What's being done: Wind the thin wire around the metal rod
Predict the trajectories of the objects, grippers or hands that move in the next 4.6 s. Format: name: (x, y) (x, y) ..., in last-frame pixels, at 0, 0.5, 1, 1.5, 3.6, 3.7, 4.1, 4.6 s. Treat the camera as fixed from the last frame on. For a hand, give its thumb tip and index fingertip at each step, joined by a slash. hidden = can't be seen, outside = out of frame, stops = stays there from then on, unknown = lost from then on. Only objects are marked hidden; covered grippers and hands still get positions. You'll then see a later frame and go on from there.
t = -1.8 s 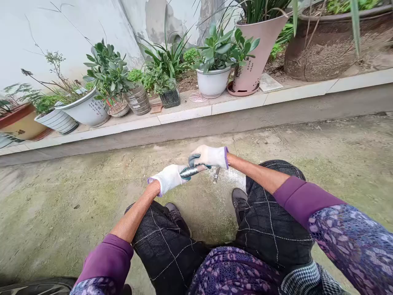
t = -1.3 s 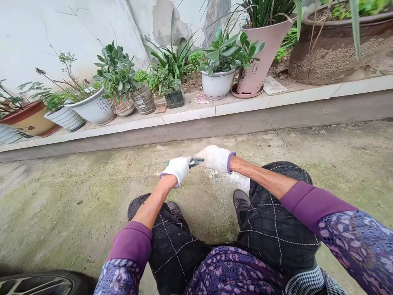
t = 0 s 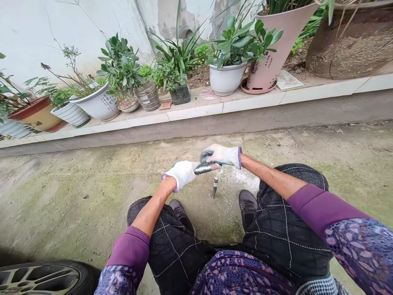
rod with a long coil of silver wire: (195, 170) (178, 150) (189, 168) (195, 167) hidden (116, 165) (175, 144) (178, 151)
rod with a short coil of silver wire: (215, 186) (218, 187) (221, 189) (213, 172) (278, 157) (266, 163) hidden hidden
left hand: (197, 173)/(197, 173) (183, 151)/(183, 150) (190, 169)/(193, 168) (202, 164)/(200, 159) unknown
right hand: (205, 163)/(203, 164) (200, 162)/(201, 165) (205, 161)/(204, 164) (204, 158)/(202, 158) (273, 131)/(268, 131) (259, 130)/(253, 128) (196, 139)/(190, 133) (201, 148)/(197, 151)

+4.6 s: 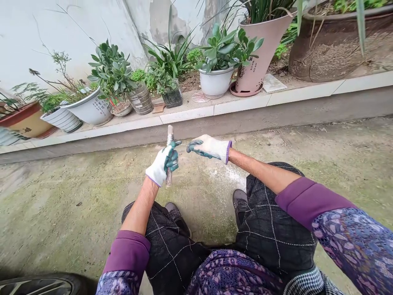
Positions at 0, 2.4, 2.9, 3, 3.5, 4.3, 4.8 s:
rod with a long coil of silver wire: (170, 154) (190, 166) (183, 159) (182, 157) (184, 161) (183, 157) (169, 152)
left hand: (177, 143)/(180, 145) (198, 162)/(202, 174) (193, 160)/(191, 163) (190, 160)/(189, 162) (196, 164)/(192, 157) (190, 160)/(185, 150) (179, 150)/(177, 140)
right hand: (192, 151)/(188, 154) (181, 153)/(183, 154) (193, 156)/(196, 159) (192, 158)/(196, 160) (183, 156)/(195, 156) (190, 155)/(196, 156) (194, 156)/(191, 154)

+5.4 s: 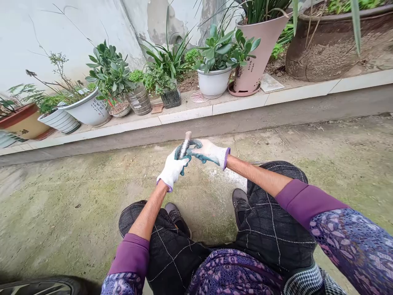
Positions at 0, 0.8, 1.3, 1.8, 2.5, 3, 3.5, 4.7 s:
rod with a long coil of silver wire: (182, 154) (188, 166) (177, 158) (192, 177) (177, 161) (184, 168) (182, 169) (185, 172)
rod with a short coil of silver wire: hidden hidden (251, 161) (251, 161) (251, 161) (251, 161) (251, 161) (236, 181)
left hand: (190, 159)/(187, 147) (185, 157)/(200, 175) (189, 157)/(188, 161) (189, 180)/(191, 179) (182, 165)/(182, 163) (190, 170)/(190, 167) (184, 172)/(185, 170) (184, 175)/(186, 174)
right hand: (187, 154)/(187, 151) (191, 158)/(195, 155) (190, 154)/(192, 160) (198, 156)/(199, 157) (192, 163)/(194, 165) (196, 156)/(196, 159) (194, 167)/(195, 169) (196, 162)/(198, 165)

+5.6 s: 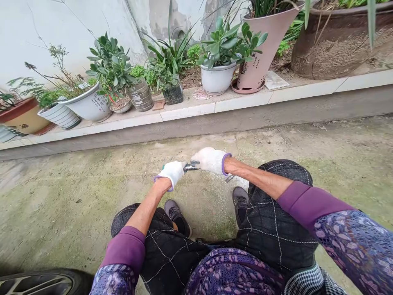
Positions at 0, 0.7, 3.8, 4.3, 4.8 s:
rod with a long coil of silver wire: (183, 168) (174, 152) (172, 152) (173, 138) (184, 134)
rod with a short coil of silver wire: (231, 177) hidden (199, 170) (161, 166) (206, 170)
left hand: (184, 170)/(185, 170) (184, 157)/(182, 155) (184, 154)/(184, 151) (176, 131)/(174, 133) (184, 138)/(184, 138)
right hand: (193, 168)/(195, 168) (193, 158)/(195, 162) (192, 152)/(187, 150) (186, 154)/(184, 142) (193, 140)/(193, 136)

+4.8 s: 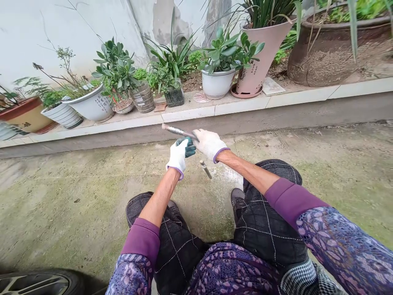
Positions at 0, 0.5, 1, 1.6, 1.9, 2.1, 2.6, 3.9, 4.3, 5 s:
rod with a long coil of silver wire: (185, 134) (185, 139) (187, 138) (191, 139) (195, 138) (194, 141) (213, 164) (210, 157) (203, 140) (210, 163)
rod with a short coil of silver wire: (206, 170) (186, 171) (204, 170) (183, 175) (184, 176) (202, 172) (179, 184) hidden (201, 176) (182, 176)
left hand: (186, 138)/(185, 139) (187, 136)/(184, 140) (186, 136)/(185, 137) (193, 143)/(190, 145) (191, 149)/(192, 147) (190, 149)/(191, 149) (196, 169)/(198, 169) (196, 167)/(198, 167) (196, 159)/(196, 159) (192, 164)/(193, 162)
right hand: (194, 140)/(194, 137) (194, 147)/(197, 145) (194, 143)/(195, 145) (196, 146)/(196, 141) (197, 144)/(197, 144) (197, 149)/(200, 150) (208, 160)/(210, 158) (213, 162)/(215, 160) (205, 147)/(206, 145) (213, 166)/(213, 164)

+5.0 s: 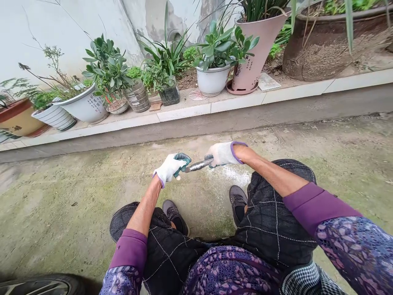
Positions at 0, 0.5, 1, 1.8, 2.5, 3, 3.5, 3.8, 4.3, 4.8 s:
rod with a long coil of silver wire: (206, 162) (199, 141) (204, 164) (193, 140) (205, 153) (197, 135) (207, 165) (203, 151) (197, 149) (207, 161)
rod with a short coil of silver wire: (178, 176) (187, 177) (185, 174) (183, 169) (184, 171) (184, 172) (185, 172) (185, 172) (185, 173) hidden
left hand: (188, 164)/(189, 161) (191, 160)/(193, 159) (186, 164)/(189, 164) (185, 156)/(187, 156) (191, 164)/(192, 165) (188, 157)/(190, 158) (187, 166)/(188, 167) (190, 161)/(191, 162) (188, 159)/(190, 160) (189, 169)/(190, 168)
right hand: (209, 165)/(209, 163) (201, 146)/(201, 142) (210, 170)/(209, 169) (196, 148)/(194, 147) (209, 159)/(209, 156) (198, 143)/(198, 141) (209, 170)/(210, 168) (206, 157)/(205, 155) (200, 156)/(197, 154) (210, 166)/(211, 164)

